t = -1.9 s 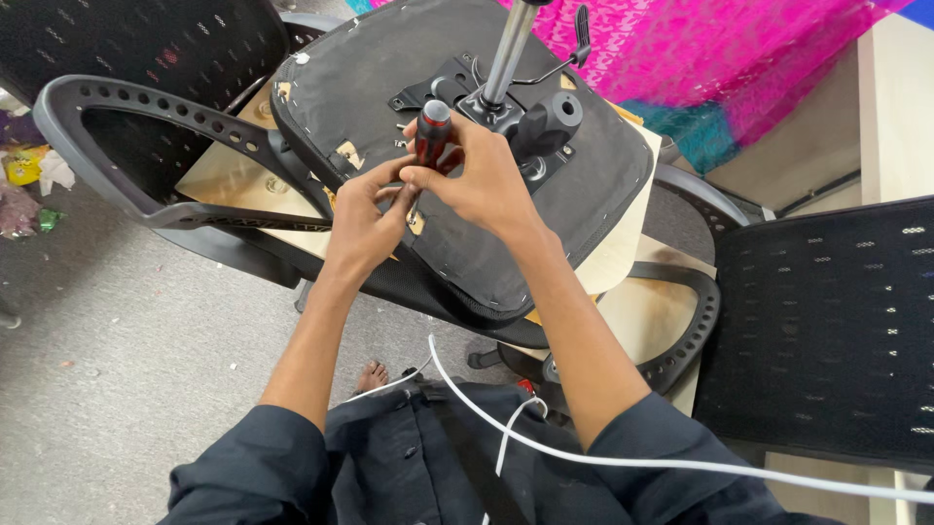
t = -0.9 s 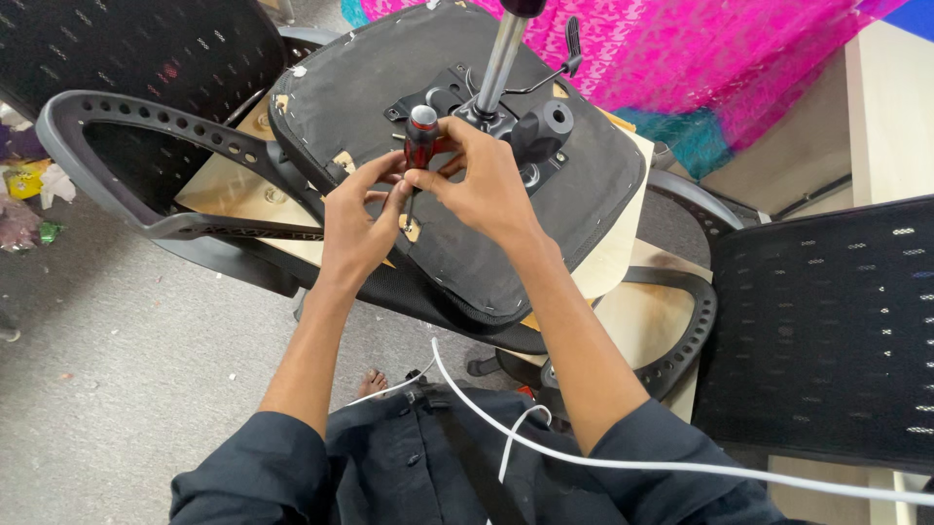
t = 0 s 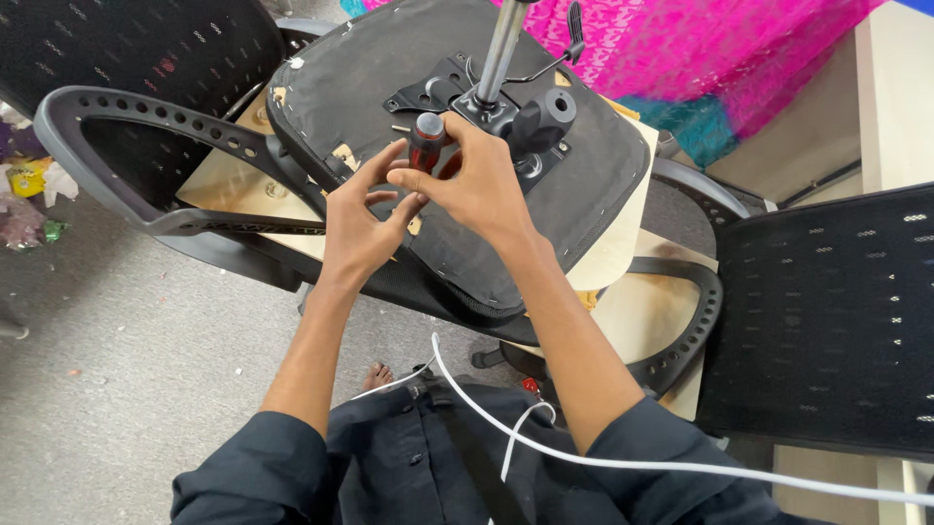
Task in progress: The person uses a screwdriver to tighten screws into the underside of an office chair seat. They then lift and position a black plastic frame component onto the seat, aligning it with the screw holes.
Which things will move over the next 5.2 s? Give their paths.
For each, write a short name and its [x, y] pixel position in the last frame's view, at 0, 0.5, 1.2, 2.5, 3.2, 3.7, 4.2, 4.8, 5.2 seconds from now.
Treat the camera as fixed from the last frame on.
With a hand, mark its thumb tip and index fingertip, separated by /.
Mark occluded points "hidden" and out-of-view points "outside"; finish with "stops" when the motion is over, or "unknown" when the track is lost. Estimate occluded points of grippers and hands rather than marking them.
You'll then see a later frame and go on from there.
left hand: [421, 198]/[402, 142] [412, 188]/[412, 153] [420, 192]/[406, 150] [417, 205]/[407, 158] [413, 198]/[410, 167] [411, 199]/[409, 162] [415, 193]/[412, 162] [419, 203]/[408, 157] [413, 194]/[409, 154]
right hand: [396, 175]/[425, 148] [404, 178]/[407, 140] [404, 179]/[414, 144] [402, 197]/[428, 166] [397, 193]/[422, 160] [394, 191]/[407, 146] [396, 187]/[406, 144] [401, 191]/[421, 154] [397, 183]/[414, 151]

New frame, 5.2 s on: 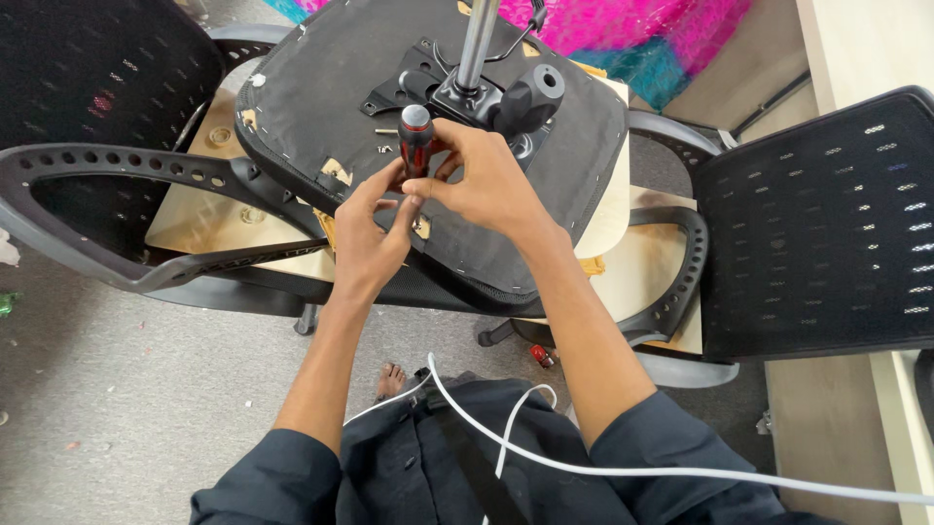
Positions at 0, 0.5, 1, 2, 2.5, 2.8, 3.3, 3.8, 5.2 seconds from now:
red and black screwdriver: [416, 152] [416, 157] [424, 155] [433, 154] [431, 154] [435, 163] [431, 162] [434, 161] [427, 167]
left hand: [418, 195]/[405, 155] [418, 201]/[405, 160] [426, 202]/[413, 165] [423, 198]/[417, 157] [424, 199]/[421, 160] [425, 198]/[422, 170] [417, 200]/[412, 163] [423, 199]/[422, 158] [423, 206]/[421, 158]
right hand: [405, 188]/[413, 151] [406, 199]/[424, 157] [404, 195]/[426, 150] [410, 195]/[436, 162] [410, 186]/[422, 144] [405, 199]/[441, 156] [404, 195]/[439, 156] [411, 186]/[427, 153] [400, 197]/[432, 171]

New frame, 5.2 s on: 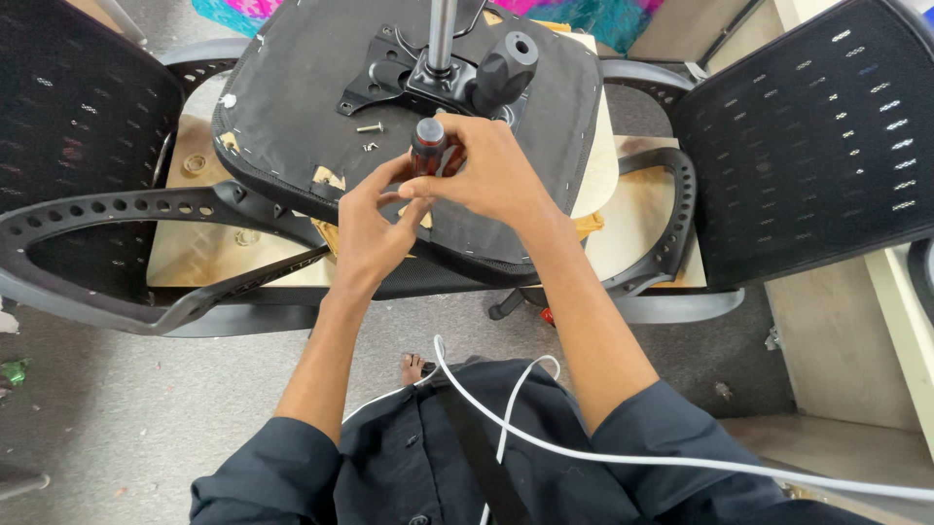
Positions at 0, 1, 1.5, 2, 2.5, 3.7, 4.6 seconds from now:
left hand: [428, 197]/[416, 151] [425, 187]/[412, 170] [429, 199]/[413, 151] [425, 190]/[417, 161] [426, 196]/[411, 171] stops
right hand: [407, 194]/[432, 162] [404, 196]/[429, 161] [405, 191]/[424, 155] [411, 186]/[413, 146] [407, 193]/[435, 153] [396, 200]/[420, 159] [407, 195]/[418, 154]

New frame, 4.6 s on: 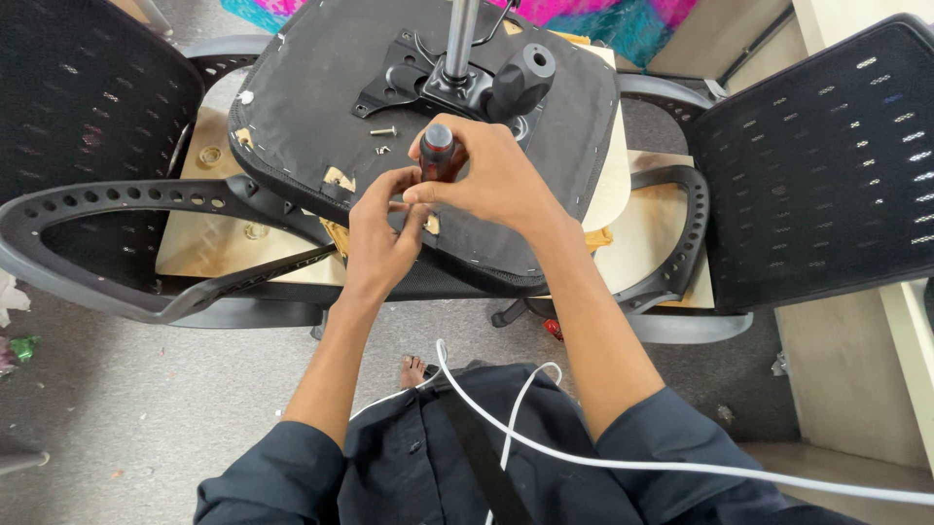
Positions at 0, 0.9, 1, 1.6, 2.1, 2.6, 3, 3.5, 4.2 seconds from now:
left hand: [428, 202]/[417, 172] [430, 199]/[414, 155] [428, 204]/[414, 163] [421, 196]/[418, 163] [421, 197]/[420, 167] [432, 202]/[420, 170] [425, 195]/[424, 167] [403, 207]/[401, 181] [422, 242]/[402, 196]
right hand: [410, 197]/[424, 157] [412, 196]/[433, 160] [402, 198]/[435, 162] [412, 195]/[433, 161] [411, 197]/[417, 159] [406, 193]/[451, 166] [415, 195]/[428, 169] [401, 184]/[456, 171] [423, 179]/[445, 159]

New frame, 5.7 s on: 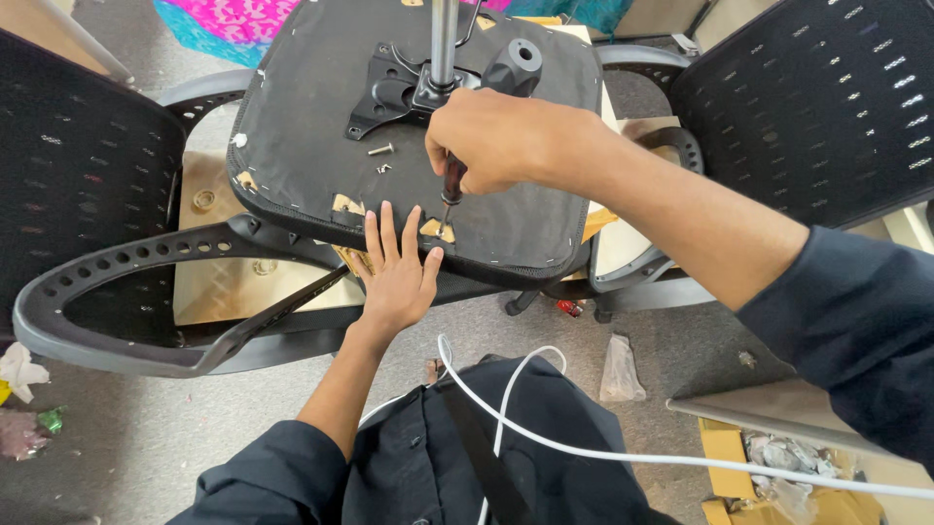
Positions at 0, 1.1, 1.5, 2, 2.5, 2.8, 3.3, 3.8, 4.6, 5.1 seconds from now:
red and black screwdriver: [454, 178] [445, 170] [445, 180] [463, 178] [437, 161] [437, 165] [444, 174] [449, 172] [447, 168] [451, 161]
left hand: [438, 253]/[414, 211] [437, 252]/[414, 209] [438, 252]/[415, 208] [439, 244]/[413, 209] [445, 218]/[440, 214] [443, 218]/[443, 215] [452, 223]/[444, 214] [452, 223]/[448, 212] [448, 216]/[451, 206] [448, 222]/[451, 202]
right hand: [471, 183]/[446, 164] [452, 183]/[439, 154] [436, 180]/[477, 159] [449, 140]/[498, 133] [409, 188]/[422, 142] [442, 194]/[433, 163] [434, 176]/[479, 169] [427, 177]/[451, 156] [436, 151]/[483, 154] [454, 176]/[457, 151]

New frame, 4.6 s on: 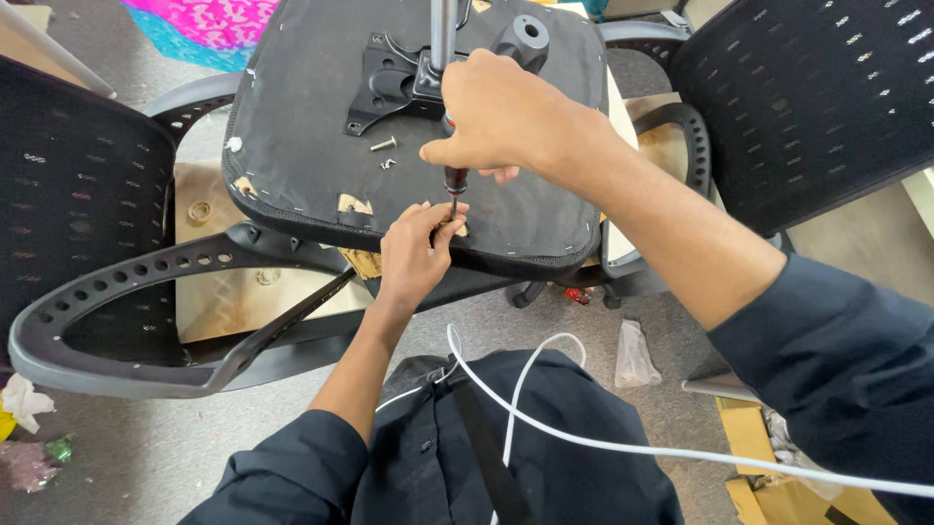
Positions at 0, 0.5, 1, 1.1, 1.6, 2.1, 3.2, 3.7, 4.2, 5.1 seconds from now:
red and black screwdriver: [455, 169] [459, 162] [463, 177] [457, 177] [457, 170] [452, 185] [458, 182] [466, 180] [466, 186] [463, 191]
long silver bolt: [384, 144] [384, 144] [384, 144] [384, 144] [384, 144] [384, 144] [384, 144] [370, 143] [359, 142] [336, 196]
left hand: [458, 219]/[461, 208] [460, 224]/[460, 204] [463, 224]/[452, 220] [461, 225]/[452, 221] [457, 224]/[453, 218] [456, 224]/[455, 218] [442, 229]/[457, 212] [396, 167]/[394, 139] [364, 147]/[354, 137] [338, 195]/[335, 185]
right hand: [445, 153]/[493, 151] [466, 177]/[466, 151] [460, 159]/[496, 168] [455, 165]/[498, 167] [484, 176]/[472, 166] [444, 173]/[480, 178] [456, 160]/[489, 172] [466, 161]/[498, 178] [472, 173]/[496, 186] [475, 182]/[499, 182]

